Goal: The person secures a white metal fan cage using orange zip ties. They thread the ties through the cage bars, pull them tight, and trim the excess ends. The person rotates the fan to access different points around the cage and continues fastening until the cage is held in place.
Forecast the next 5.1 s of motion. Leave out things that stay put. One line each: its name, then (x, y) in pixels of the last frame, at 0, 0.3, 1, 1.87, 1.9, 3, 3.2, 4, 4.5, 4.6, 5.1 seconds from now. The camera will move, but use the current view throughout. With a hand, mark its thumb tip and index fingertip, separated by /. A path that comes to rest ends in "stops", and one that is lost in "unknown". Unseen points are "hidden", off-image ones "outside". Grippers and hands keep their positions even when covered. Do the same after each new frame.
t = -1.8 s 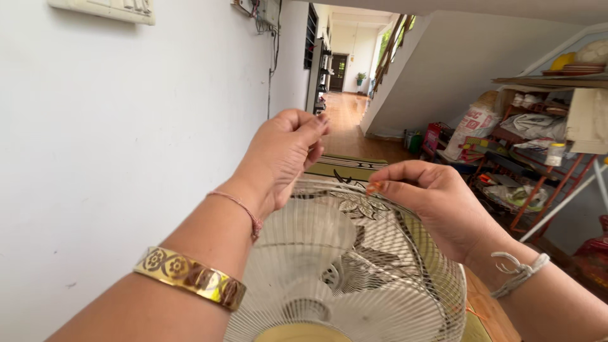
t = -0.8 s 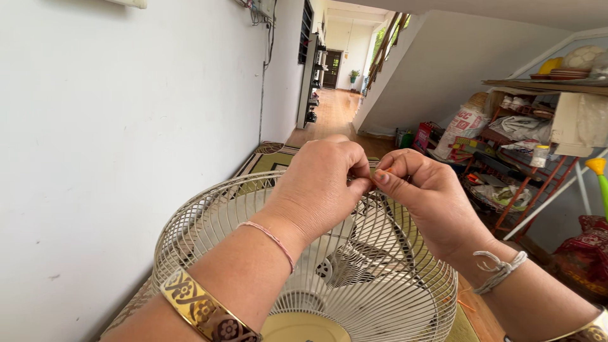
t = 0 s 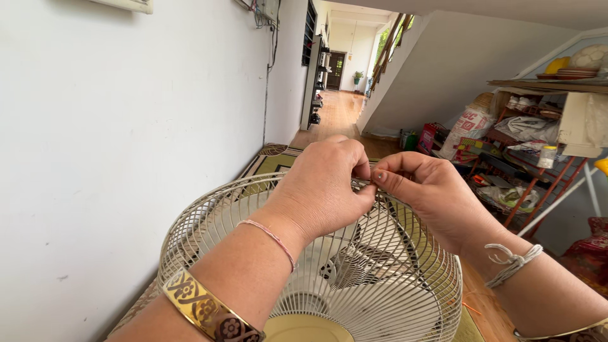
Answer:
white wire fan cage: (313, 276) (315, 277) (315, 282) (318, 282) (319, 282) (309, 274) (318, 281) (354, 287) (345, 284) (342, 285) (337, 284)
orange wire tie: (372, 182) (373, 182) (371, 186) (375, 181) (375, 181) (375, 181) (378, 181) (389, 180) (385, 176) (384, 180) (375, 179)
left hand: (368, 188)/(358, 181) (367, 189)/(358, 184) (363, 194)/(355, 183) (349, 181)/(339, 177) (351, 182)/(339, 178) (364, 202)/(344, 179) (354, 205)/(345, 188) (366, 198)/(343, 185) (365, 197)/(343, 188) stops
right hand: (379, 174)/(373, 178) (379, 169)/(377, 178) (390, 201)/(375, 185) (393, 203)/(396, 191) (395, 206)/(396, 193) (389, 191)/(398, 180) (381, 188)/(372, 178) (382, 173)/(370, 177) (377, 183)/(369, 171) (376, 184)/(369, 172) (375, 176)/(369, 175)

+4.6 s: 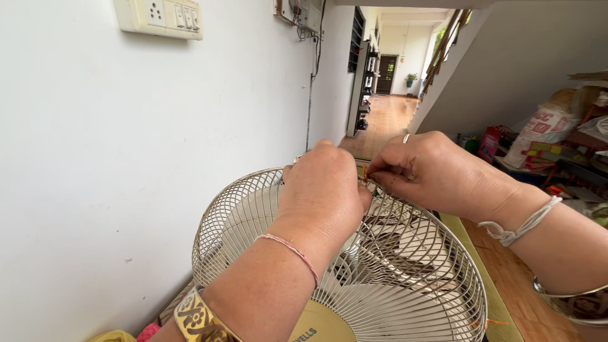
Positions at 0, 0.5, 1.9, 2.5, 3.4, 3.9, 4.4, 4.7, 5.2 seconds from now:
white wire fan cage: (337, 277) (335, 277) (341, 277) (339, 279) (344, 282) (342, 280) (330, 284) (326, 285) (319, 282)
orange wire tie: (366, 176) (365, 177) (367, 179) (365, 181) (363, 173) (358, 182) (351, 182) stops
left hand: (363, 195)/(344, 185) (362, 193)/(342, 184) (361, 198)/(360, 180) (360, 195)/(361, 174) (352, 198)/(352, 175) (350, 195)/(343, 162) (351, 197)/(343, 162) (346, 198)/(338, 163) (348, 197)/(338, 164)
right hand: (375, 182)/(370, 171) (379, 175)/(375, 175) (376, 178)/(367, 187) (367, 176)/(356, 182) (381, 178)/(363, 174) (369, 182)/(366, 174) (370, 183)/(362, 170) (361, 183)/(367, 173) (375, 180)/(359, 180)

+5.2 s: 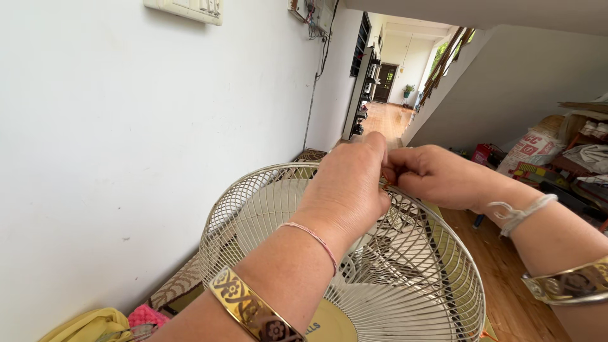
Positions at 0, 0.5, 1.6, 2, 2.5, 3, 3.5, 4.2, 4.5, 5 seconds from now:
white wire fan cage: (342, 274) (334, 268) (346, 268) (355, 271) (358, 271) (356, 273) (355, 275) (357, 273) (356, 274) (364, 277)
orange wire tie: (387, 181) (383, 178) (381, 171) (387, 181) (396, 181) (393, 185) (392, 182) (385, 183) (389, 183) (402, 180)
left hand: (380, 195)/(375, 163) (371, 190)/(365, 156) (376, 189)/(371, 149) (385, 195)/(378, 151) (383, 196)/(379, 152) (383, 198)/(380, 154) (382, 196)/(383, 185) (387, 188)/(381, 163) (394, 217)/(353, 188) (393, 218)/(364, 188)
right hand: (401, 182)/(383, 181) (395, 169)/(391, 171) (386, 157)/(382, 166) (395, 186)/(388, 176) (402, 185)/(398, 184) (404, 184)/(390, 176) (395, 180)/(392, 187) (392, 185)/(390, 183) (393, 184)/(392, 182) (434, 194)/(435, 188)

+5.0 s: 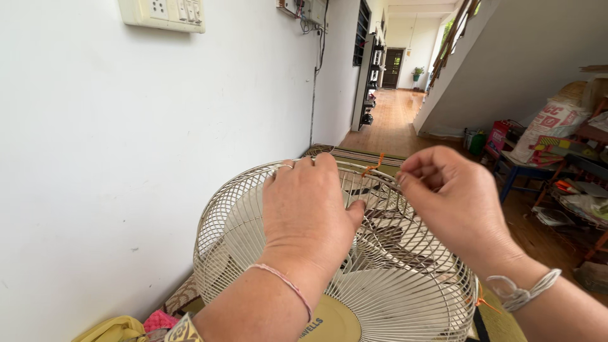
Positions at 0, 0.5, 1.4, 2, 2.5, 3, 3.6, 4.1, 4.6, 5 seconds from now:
white wire fan cage: (334, 266) (334, 268) (340, 268) (339, 269) (340, 269) (341, 272) (317, 274) (328, 265) (329, 263) (322, 263)
orange wire tie: (372, 167) (370, 168) (360, 172) (364, 170) (372, 173) (365, 171) (466, 216) outside hidden hidden
left hand: (360, 207)/(330, 180) (373, 205)/(335, 169) (366, 210)/(338, 185) (364, 206)/(335, 188) (365, 208)/(340, 190) (360, 209)/(339, 185) (347, 210)/(314, 168) (357, 205)/(325, 171) (355, 200)/(322, 172) (353, 194)/(323, 160)
right hand: (404, 179)/(407, 172) (389, 172)/(385, 165) (375, 171)/(366, 168) (371, 165)/(368, 171) (376, 170)/(375, 173) (377, 166)/(376, 173) (475, 220)/(470, 223) outside (474, 324)/(484, 310) (466, 290)/(461, 292)

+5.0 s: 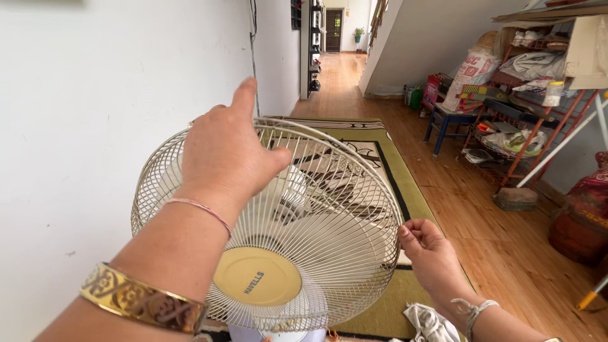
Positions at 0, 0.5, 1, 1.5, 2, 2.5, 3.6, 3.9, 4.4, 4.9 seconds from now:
white wire fan cage: (266, 226) (282, 221) (283, 224) (265, 216) (254, 221) (251, 219) (249, 217) (247, 216) (243, 216) (254, 219)
orange wire tie: hidden hidden hidden hidden (285, 121) (279, 122) (289, 121) (287, 122) (292, 126) (296, 130)
left hand: (283, 153)/(249, 122) (238, 145)/(212, 127) (145, 221)/(136, 218) (133, 194)/(128, 192) (248, 135)/(245, 123) (260, 130)/(260, 126) (268, 126)/(283, 123) (274, 125)/(281, 126) (280, 125)/(281, 125) (283, 133)/(283, 132)
right hand: (401, 228)/(398, 231) (391, 191)/(389, 196) (282, 121)/(290, 122) (249, 125)/(269, 123) (303, 132)/(315, 129) (284, 125)/(288, 115) (299, 138)/(304, 130) (291, 128)/(293, 120) (283, 122)/(286, 117) (296, 136)/(300, 131)

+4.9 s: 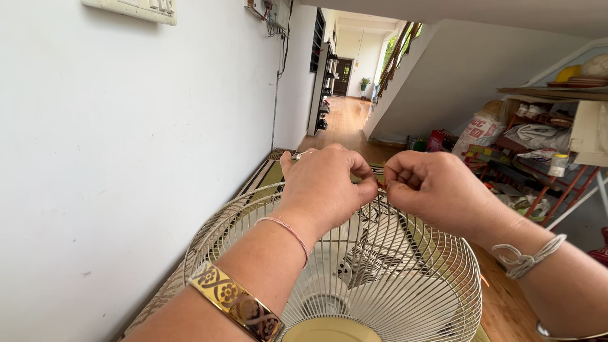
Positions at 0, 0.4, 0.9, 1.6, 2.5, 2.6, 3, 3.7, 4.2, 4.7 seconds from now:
white wire fan cage: (333, 277) (345, 283) (346, 283) (350, 289) (349, 295) (351, 293) (349, 293) (349, 293) (350, 293) (345, 289)
left hand: (370, 188)/(366, 186) (378, 190)/(365, 190) (375, 192)/(365, 191) (379, 195)/(365, 193) (378, 196)/(364, 195) (379, 194)/(363, 195) (375, 193)/(366, 194) (378, 192)/(368, 194) (377, 193)/(366, 193) (354, 188)/(353, 184)
right hand: (387, 194)/(389, 188) (386, 191)/(389, 184) (384, 192)/(386, 191) (398, 188)/(396, 190) (407, 189)/(395, 191) (408, 190)/(393, 193) (386, 195)/(384, 196) (385, 193)/(386, 193) (392, 190)/(393, 188) (408, 179)/(397, 184)

